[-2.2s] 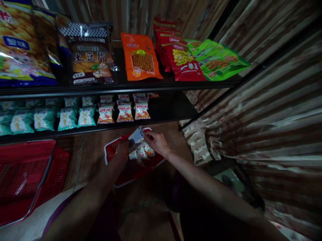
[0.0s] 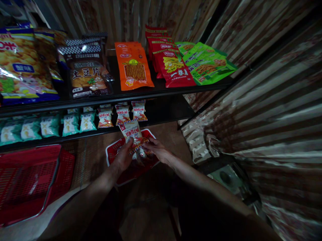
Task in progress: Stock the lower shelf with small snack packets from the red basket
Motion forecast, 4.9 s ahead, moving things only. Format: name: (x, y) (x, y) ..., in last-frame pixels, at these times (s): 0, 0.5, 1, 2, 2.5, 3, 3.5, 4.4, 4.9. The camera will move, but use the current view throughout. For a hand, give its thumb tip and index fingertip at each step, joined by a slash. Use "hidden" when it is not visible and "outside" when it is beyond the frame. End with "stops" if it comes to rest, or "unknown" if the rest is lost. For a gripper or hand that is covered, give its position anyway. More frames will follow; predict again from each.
small white and orange snack packet: (133, 133) (135, 134) (135, 137) (138, 141) (135, 141) (134, 142) (143, 149) (144, 150) (148, 143)
left hand: (132, 138)/(137, 138) (134, 136)/(139, 135) (131, 133)/(137, 133) (131, 136)/(135, 134) (123, 134)/(127, 135) (125, 134)/(127, 133) (138, 141)/(138, 143) (135, 136)/(135, 139) (141, 145)/(143, 143)
right hand: (143, 144)/(142, 141) (142, 144)/(144, 142) (141, 144)/(142, 141) (141, 147)/(142, 145) (140, 152)/(142, 149) (148, 146)/(148, 140) (147, 137)/(148, 137) (146, 133)/(147, 133) (153, 128)/(155, 129)

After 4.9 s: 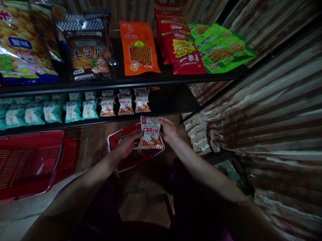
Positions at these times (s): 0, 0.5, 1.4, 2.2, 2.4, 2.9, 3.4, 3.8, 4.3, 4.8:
small white and orange snack packet: (150, 133) (151, 133) (148, 131) (139, 124) (139, 123) (138, 124) (138, 124) (138, 126) (137, 127) (138, 130)
right hand: (157, 118)/(158, 119) (156, 119)/(158, 119) (156, 117)/(157, 119) (152, 125)/(153, 125) stops

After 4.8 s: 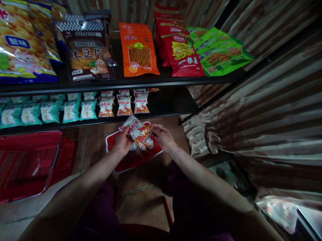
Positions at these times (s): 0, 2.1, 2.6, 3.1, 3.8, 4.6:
small white and orange snack packet: (137, 131) (138, 130) (137, 130) (142, 125) (135, 127) (135, 128)
right hand: (150, 127)/(152, 128) (146, 135)/(146, 136) (151, 130)/(151, 122) (151, 130)/(151, 128) (142, 145)/(136, 145) (146, 134)/(147, 132)

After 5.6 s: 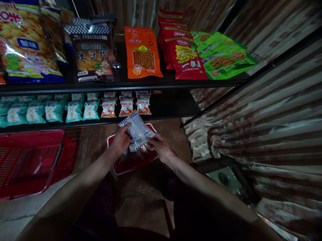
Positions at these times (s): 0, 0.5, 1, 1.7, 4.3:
small white and orange snack packet: (137, 130) (137, 130) (136, 131) (137, 134) (143, 125)
left hand: (128, 124)/(131, 122) (124, 123)/(129, 121) (124, 122)/(128, 121) (127, 124)/(128, 123) (137, 121)/(144, 121)
right hand: (146, 138)/(148, 136) (146, 140)/(149, 137) (144, 143)/(146, 139) (147, 145)/(148, 141) (152, 137)/(147, 131)

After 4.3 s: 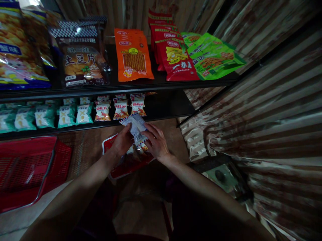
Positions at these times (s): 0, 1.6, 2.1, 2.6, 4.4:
small white and orange snack packet: (136, 128) (153, 125) (159, 120) (166, 105) (154, 97)
left hand: (130, 124)/(137, 123) (153, 133)/(149, 130) (160, 128)/(156, 122) unknown
right hand: (146, 140)/(141, 134) (166, 133)/(165, 132) unknown

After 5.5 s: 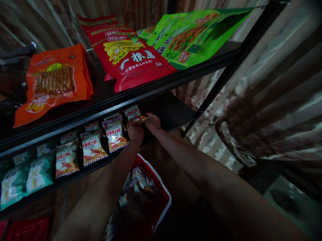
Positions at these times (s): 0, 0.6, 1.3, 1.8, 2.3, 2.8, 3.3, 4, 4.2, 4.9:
small white and orange snack packet: hidden hidden (106, 215) (85, 240) (91, 215) (87, 218) (81, 222) (88, 218) (85, 218) outside
left hand: (136, 125)/(134, 121) (123, 190)/(127, 181) (101, 203)/(103, 194) (71, 213)/(77, 216) unknown
right hand: (145, 121)/(144, 115) (136, 159)/(132, 161) (102, 212)/(101, 209) outside/(89, 205) (93, 203)/(104, 194) (98, 202)/(105, 193) (94, 225)/(106, 211) (107, 236)/(115, 226) (112, 231)/(117, 216) (105, 200)/(116, 192)

